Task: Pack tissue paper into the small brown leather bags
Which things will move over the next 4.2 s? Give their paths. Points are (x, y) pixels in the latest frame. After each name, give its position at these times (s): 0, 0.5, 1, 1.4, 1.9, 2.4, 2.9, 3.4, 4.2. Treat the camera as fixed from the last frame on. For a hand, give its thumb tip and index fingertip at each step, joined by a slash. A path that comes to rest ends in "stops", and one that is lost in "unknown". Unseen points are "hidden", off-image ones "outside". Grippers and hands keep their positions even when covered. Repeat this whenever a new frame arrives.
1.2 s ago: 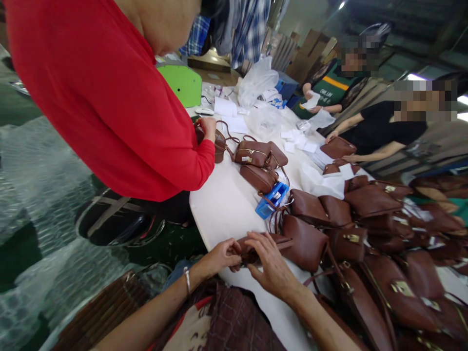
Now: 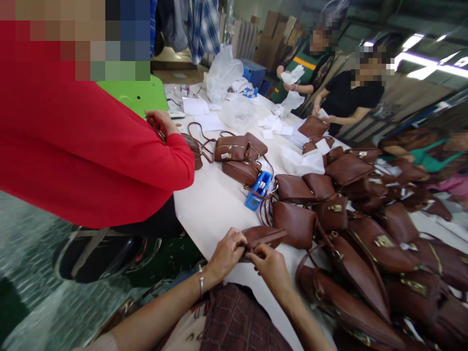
small brown leather bag: (259, 240) (258, 236) (260, 233) (260, 232) (253, 228) (251, 225) (251, 226) (246, 226) (246, 222)
left hand: (241, 249)/(248, 246) (250, 258)/(251, 246) (248, 250)/(249, 243) (246, 246)/(247, 243) (249, 246)/(245, 238) (241, 254)/(251, 242) (247, 246)/(241, 232) (245, 242)/(245, 227) (235, 238)/(233, 224)
right hand: (250, 252)/(253, 258) (255, 250)/(250, 253) (255, 248)/(251, 250) (255, 246)/(252, 250) (252, 242)/(250, 245) (256, 237)/(252, 239) (256, 234)/(255, 238) (251, 231)/(249, 233) (244, 228)/(243, 228)

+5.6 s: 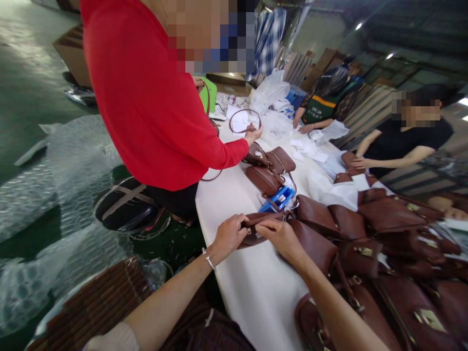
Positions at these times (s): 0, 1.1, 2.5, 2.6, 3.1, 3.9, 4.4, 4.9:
small brown leather bag: (260, 226) (261, 230) (263, 226) (263, 225) (260, 223) (258, 225) (262, 225) (263, 236)
left hand: (244, 230)/(249, 224) (248, 241)/(244, 236) (252, 241)/(252, 234) (252, 243)/(254, 232) (249, 233)/(251, 224) (246, 235)/(243, 226) (247, 241)/(249, 219) (252, 236)/(256, 224)
right hand: (261, 227)/(257, 225) (276, 228)/(267, 223) (257, 231)/(257, 235) (259, 231)/(258, 234) (255, 226)/(254, 230) (256, 226)/(255, 233) (251, 239)/(249, 233) (281, 233)/(275, 227)

